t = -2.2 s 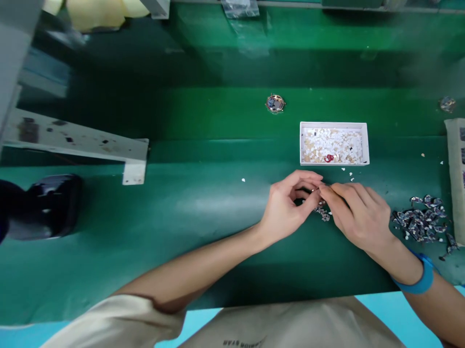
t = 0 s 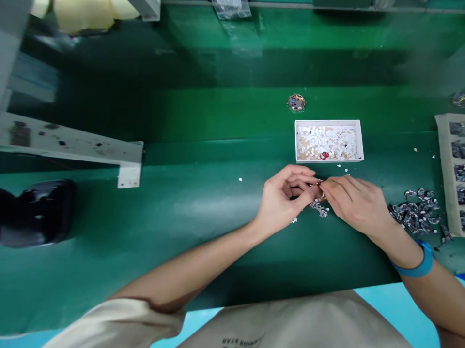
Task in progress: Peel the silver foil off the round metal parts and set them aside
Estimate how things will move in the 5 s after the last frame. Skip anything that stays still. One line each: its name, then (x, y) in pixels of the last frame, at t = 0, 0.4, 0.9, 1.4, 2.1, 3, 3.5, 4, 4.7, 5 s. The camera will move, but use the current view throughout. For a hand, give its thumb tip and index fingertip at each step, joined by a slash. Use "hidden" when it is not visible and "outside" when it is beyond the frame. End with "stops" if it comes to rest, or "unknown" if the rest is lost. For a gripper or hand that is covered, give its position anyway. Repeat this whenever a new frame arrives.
round gold metal part: (319, 191) (320, 191) (323, 192) (322, 187) (315, 195) (311, 197) (308, 196) (308, 198) (308, 200) (308, 205)
small dark foil-backed strip: hidden hidden hidden (421, 196) (354, 177) (334, 185) (334, 187) (330, 194) (327, 197) (327, 198)
left hand: (320, 190)/(313, 177) (322, 191)/(315, 178) (325, 198)/(321, 182) (322, 188)/(321, 180) (323, 195)/(328, 186) (324, 193)/(327, 191) (324, 195)/(326, 193) (329, 199)/(329, 198) (328, 203)/(324, 202) (327, 205)/(322, 206)
right hand: (327, 187)/(324, 188) (326, 187)/(326, 191) (327, 187)/(327, 185) (395, 199)/(399, 190) (361, 176)/(362, 159) (344, 189)/(338, 181) (345, 190)/(338, 187) (335, 193)/(335, 195) (333, 197)/(332, 199) (333, 199)/(332, 201)

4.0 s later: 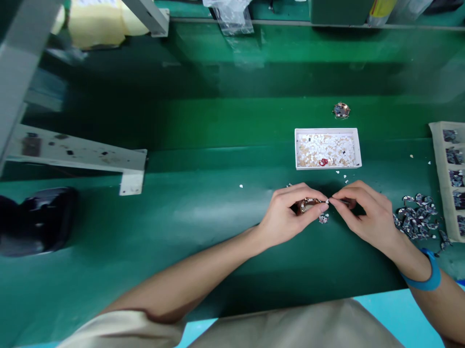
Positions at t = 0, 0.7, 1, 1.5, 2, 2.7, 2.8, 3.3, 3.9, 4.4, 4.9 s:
round gold metal part: (308, 204) (308, 207) (307, 211) (303, 207) (300, 207) (318, 199) (318, 201) (319, 206) (322, 208) (324, 207) (321, 203)
small dark foil-backed strip: (329, 200) (327, 203) (326, 204) (327, 202) (324, 204) (331, 198) (328, 201) (324, 202) (324, 202) (327, 195) (323, 193)
left hand: (328, 206)/(328, 204) (327, 209)/(324, 208) (327, 211)/(321, 212) (324, 204)/(326, 207) (320, 201)/(319, 207) (320, 202)/(318, 192) (322, 203)/(322, 199) (323, 208)/(334, 197) (318, 202)/(331, 201) (321, 204)/(328, 201) (322, 199)/(325, 195)
right hand: (334, 200)/(334, 201) (332, 203)/(332, 205) (332, 205)/(332, 207) (332, 203)/(333, 205) (332, 205)/(332, 207) (335, 200)/(339, 202) (332, 204)/(335, 206) (327, 204)/(332, 210) (333, 207)/(331, 208) (328, 199)/(331, 198) (329, 199)/(326, 196)

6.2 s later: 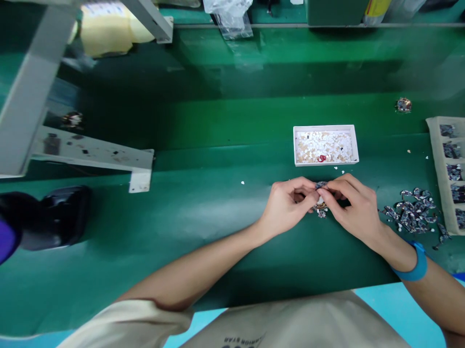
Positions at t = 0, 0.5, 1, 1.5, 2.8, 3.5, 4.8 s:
left hand: (321, 194)/(318, 195) (321, 192)/(320, 185) (321, 193)/(321, 181) (321, 193)/(320, 186) (325, 195)/(321, 188) (319, 192)/(322, 183) (318, 194)/(323, 185)
right hand: (322, 191)/(323, 192) (324, 191)/(319, 188) (325, 191)/(320, 190) (327, 191)/(326, 183) (332, 190)/(334, 193) (331, 193)/(335, 199) (330, 197)/(335, 204)

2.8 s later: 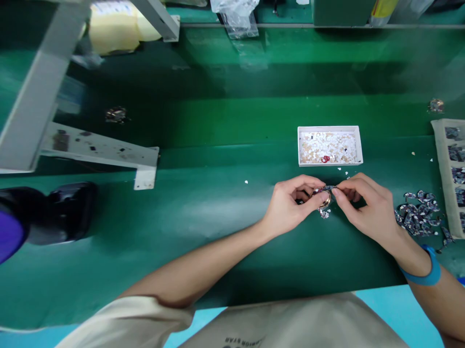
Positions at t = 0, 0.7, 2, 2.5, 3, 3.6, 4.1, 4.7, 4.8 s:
left hand: (329, 196)/(325, 189) (322, 192)/(326, 184) (322, 194)/(326, 185) (321, 193)/(325, 184) (322, 195)/(325, 186) (324, 196)/(324, 188) (328, 198)/(324, 190) (327, 199)/(317, 198) (320, 196)/(312, 195)
right hand: (335, 191)/(337, 194) (334, 194)/(338, 200) (334, 198)/(338, 205) (328, 196)/(331, 204) (329, 195)/(332, 205) (329, 194)/(334, 203) (329, 192)/(335, 193) (325, 198)/(324, 196) (329, 198)/(329, 189)

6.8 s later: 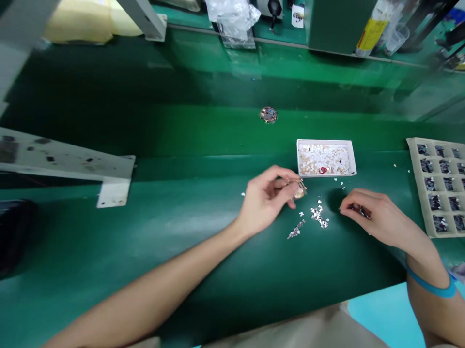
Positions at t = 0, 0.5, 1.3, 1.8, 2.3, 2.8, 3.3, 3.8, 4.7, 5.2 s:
round gold metal part: (299, 189) (315, 189) (294, 199) (294, 202) (296, 203) (294, 196) (308, 196) (312, 200) (314, 196) (315, 201)
small dark foil-backed strip: hidden (336, 209) (329, 196) (325, 203) (318, 206) (330, 197) (316, 206) (322, 201) (316, 210) (321, 200)
left hand: (302, 183)/(297, 178) (311, 192)/(319, 190) (319, 203)/(326, 200) (320, 208)/(327, 205) (314, 211)/(316, 215) (303, 184)/(314, 188) (312, 206)/(326, 192) (314, 199)/(325, 191) (311, 208)/(327, 184) (314, 208)/(329, 196)
right hand: (343, 207)/(341, 210) (340, 208)/(338, 207) (333, 198)/(335, 193) (327, 205)/(328, 205) (321, 210)/(323, 211) (333, 197)/(336, 198) (319, 205)/(322, 208) (323, 203)/(326, 207) (319, 210)/(322, 213) (322, 202)/(326, 206)

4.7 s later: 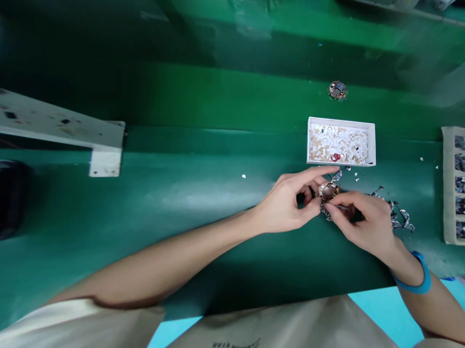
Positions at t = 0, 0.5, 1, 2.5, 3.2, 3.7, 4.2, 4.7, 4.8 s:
small dark foil-backed strip: (325, 204) (332, 193) (334, 185) (334, 181) (333, 183) (332, 189) stops
left hand: (320, 201)/(342, 176) (324, 201)/(342, 190) (323, 190)/(334, 188) (329, 194)/(335, 183) (329, 194)/(334, 176) (326, 195)/(330, 190) (324, 194)/(331, 181) (328, 200)/(337, 181) (328, 201)/(337, 181)
right hand: (329, 204)/(332, 208) (333, 195)/(337, 201) (340, 199)/(343, 187) (340, 191)/(336, 187) (332, 193)/(331, 194) (339, 193)/(340, 196) (331, 196)/(336, 207) (332, 193)/(346, 208) (333, 193)/(344, 202)

